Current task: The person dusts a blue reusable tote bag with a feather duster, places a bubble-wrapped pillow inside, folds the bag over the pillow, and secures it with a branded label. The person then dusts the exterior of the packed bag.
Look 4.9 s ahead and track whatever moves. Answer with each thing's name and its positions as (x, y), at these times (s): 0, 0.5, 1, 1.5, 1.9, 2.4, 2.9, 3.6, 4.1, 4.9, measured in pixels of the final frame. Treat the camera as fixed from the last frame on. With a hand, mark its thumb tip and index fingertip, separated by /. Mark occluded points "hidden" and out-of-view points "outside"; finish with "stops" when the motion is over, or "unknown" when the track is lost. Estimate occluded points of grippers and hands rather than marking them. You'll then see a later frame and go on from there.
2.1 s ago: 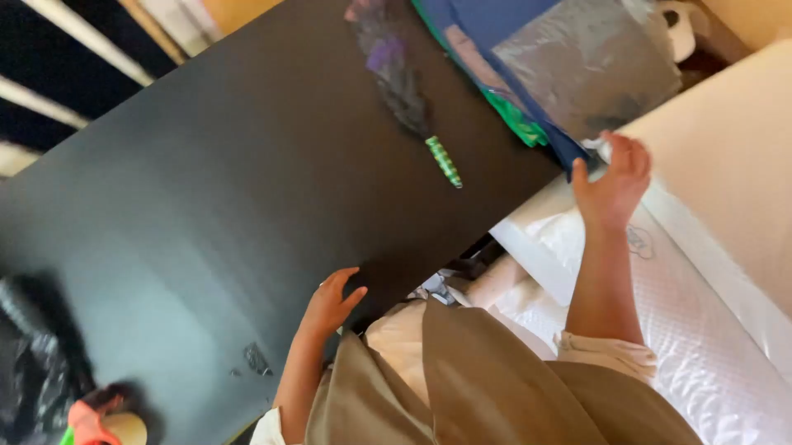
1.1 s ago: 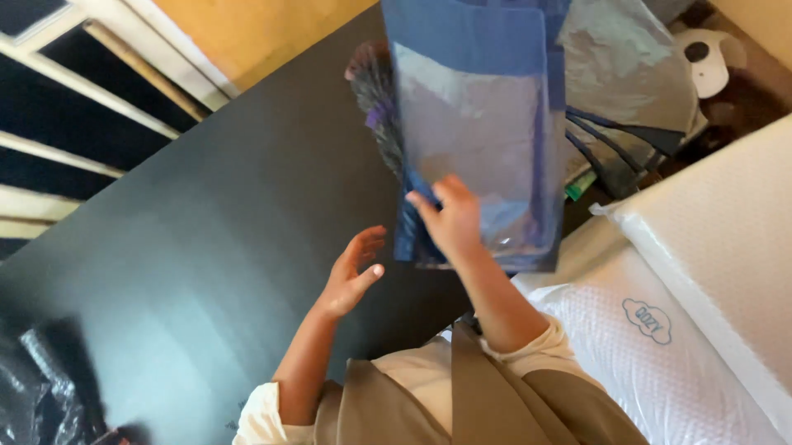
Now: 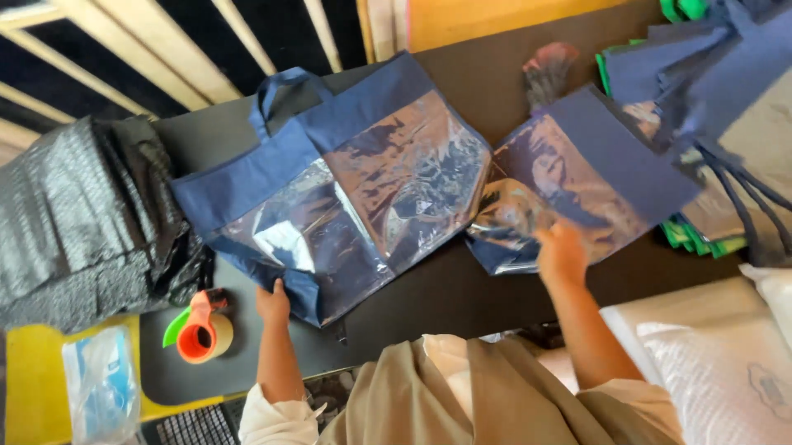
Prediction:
blue tote bag with clear window: (340, 192) (327, 192) (347, 178) (375, 182) (376, 186) (395, 197) (358, 202) stops
folded blue tote bag with clear window: (582, 179) (714, 183) (677, 186) (695, 156) stops
feather duster with green handle: (546, 80) (546, 80) (546, 80) (546, 80) (501, 113) (382, 154) (200, 303) (194, 213) (177, 261) (311, 180)
left hand: (278, 277)/(267, 277) (267, 278)/(252, 286) (339, 266)/(285, 246) (390, 292)/(350, 245) (351, 278)/(325, 257) (306, 308)/(291, 308) (298, 298)/(264, 290) (296, 295)/(266, 278) (298, 295)/(268, 278) (320, 283)/(289, 257)
right hand: (532, 234)/(542, 237) outside/(779, 186) (739, 209)/outside (542, 224)/(574, 207) (514, 224)/(525, 215) (479, 231)/(485, 227) (398, 260)/(390, 248) (394, 214)/(393, 199) (398, 231)/(395, 219) (461, 210)/(465, 196)

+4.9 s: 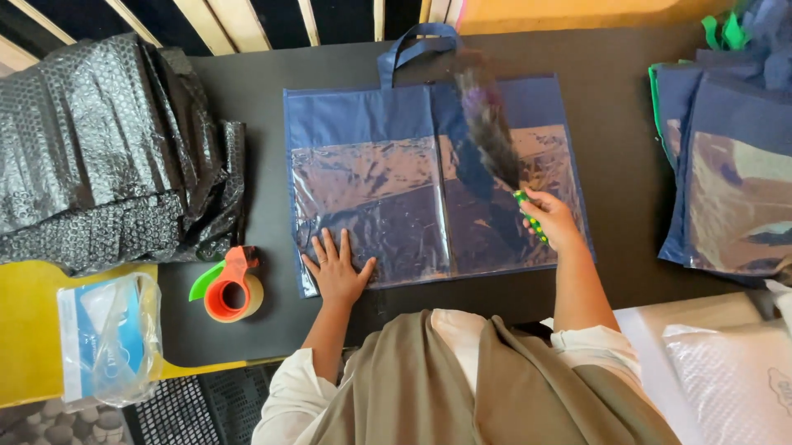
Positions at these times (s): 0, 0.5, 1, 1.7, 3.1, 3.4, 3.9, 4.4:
blue tote bag with clear window: (436, 183) (436, 183) (436, 183) (436, 183) (436, 183) (439, 190) (493, 236) (433, 167)
feather duster with green handle: (495, 142) (484, 136) (492, 143) (598, 178) (676, 194) (707, 189) stops
left hand: (375, 260)/(343, 231) (374, 261)/(343, 231) (374, 260)/(343, 231) (373, 259)/(343, 230) (359, 256)/(335, 237) (325, 256)/(293, 231) (131, 355)/(161, 272) (330, 211)/(247, 151)
right hand: (522, 204)/(525, 191) (519, 211)/(523, 200) (527, 220)/(530, 207) (584, 248)/(595, 235) (606, 260)/(633, 250) (565, 252)/(579, 251) (701, 243)/(732, 218) (611, 106)/(624, 80)

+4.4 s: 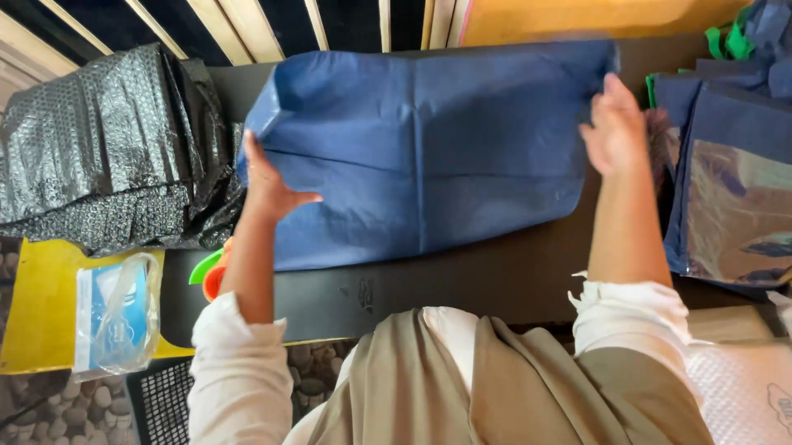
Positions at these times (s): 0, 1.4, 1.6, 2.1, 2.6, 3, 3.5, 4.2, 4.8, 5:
blue tote bag with clear window: (418, 155) (435, 200) (431, 197) (429, 189) (431, 192) (432, 182) stops
feather duster with green handle: (660, 148) (660, 148) (660, 148) (660, 148) (660, 148) (660, 148) (643, 170) (356, 148) (357, 129) (344, 119)
left hand: (322, 196)/(245, 135) (267, 238)/(269, 228) (325, 271)/(299, 256) (327, 260)/(301, 244) (350, 278)/(302, 255) (384, 265)/(341, 230) (367, 268)/(322, 249) (355, 275)/(318, 252) stops
right hand: (597, 100)/(612, 76) (601, 196)/(605, 186) (561, 230)/(567, 221) (576, 199)/(573, 195) (564, 220)/(578, 207) (488, 199)/(500, 174) (618, 263)/(641, 266) (460, 207)/(461, 203) (451, 188)/(448, 184) (443, 210)/(438, 193)

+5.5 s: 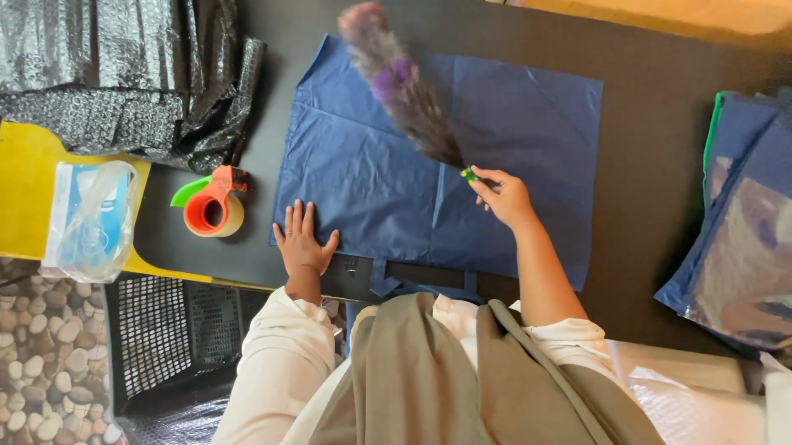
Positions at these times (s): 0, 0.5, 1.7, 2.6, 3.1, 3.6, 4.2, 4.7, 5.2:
blue tote bag with clear window: (443, 163) (443, 163) (443, 163) (443, 163) (443, 163) (443, 163) (410, 156) (457, 140) (437, 172)
feather duster with green handle: (406, 96) (518, 116) (540, 133) (525, 204) (482, 222) (685, 214) stops
left hand: (337, 233)/(311, 204) (336, 232)/(311, 202) (335, 232)/(311, 202) (334, 231)/(310, 202) (333, 232)/(309, 203) (335, 230)/(310, 203) (483, 210)/(475, 207) (486, 161)/(532, 161) (277, 189)/(314, 181)
right hand: (474, 184)/(474, 170) (550, 196)/(551, 187) (571, 227)/(574, 220) (585, 275)/(587, 268) (558, 280)/(559, 271) (605, 269)/(625, 269) (496, 246)/(513, 210) (600, 169)/(588, 128) (456, 271)/(430, 223)

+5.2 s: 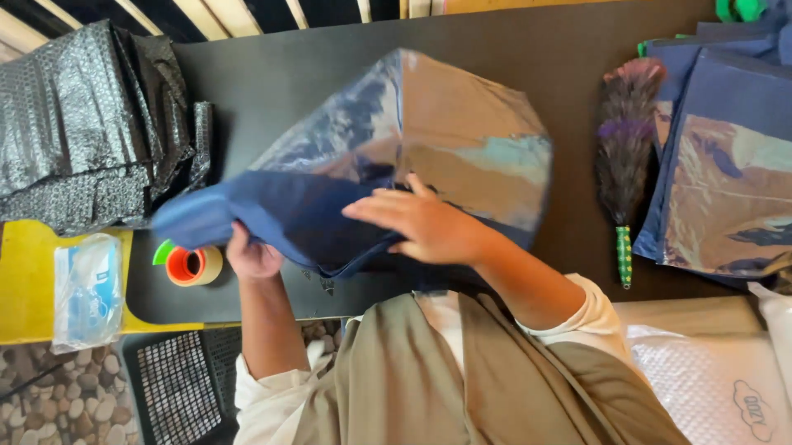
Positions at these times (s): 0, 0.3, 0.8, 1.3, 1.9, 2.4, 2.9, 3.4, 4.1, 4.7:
blue tote bag with clear window: (377, 173) (412, 190) (388, 147) stops
left hand: (225, 219)/(256, 205) (301, 265)/(291, 269) (289, 229)/(274, 238) (368, 225)/(351, 196) (383, 231)/(379, 205) (383, 229)/(376, 202) (410, 195)/(406, 186) (522, 240)/(521, 232) (467, 235)/(471, 233) (378, 261)/(378, 254)
right hand: (392, 255)/(350, 214) (467, 244)/(485, 222) (468, 206)/(483, 173) (448, 236)/(447, 231) (389, 239)/(394, 243) (505, 232)/(501, 232) (537, 233)/(539, 225) (545, 234)/(543, 231) (539, 229)/(542, 231) (482, 238)/(488, 231)

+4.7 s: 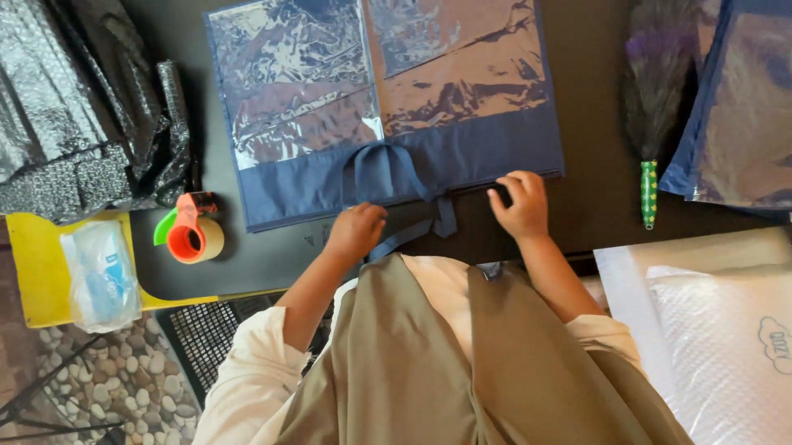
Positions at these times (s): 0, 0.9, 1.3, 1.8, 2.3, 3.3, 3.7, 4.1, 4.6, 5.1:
white plastic-wrapped pillow: outside outside outside outside outside outside outside outside (469, 196) (365, 88)
left hand: (384, 222)/(383, 216) (449, 200)/(446, 185) (354, 209)/(353, 202) (252, 228)/(246, 221) outside (773, 220)/(788, 207) outside (762, 217)/(752, 169) (148, 173)/(197, 158) (190, 131)/(186, 112)
right hand: (494, 190)/(499, 182) (459, 192)/(460, 188) (459, 194)/(463, 186) (457, 194)/(457, 183) (216, 260)/(205, 264) outside outside outside outside outside

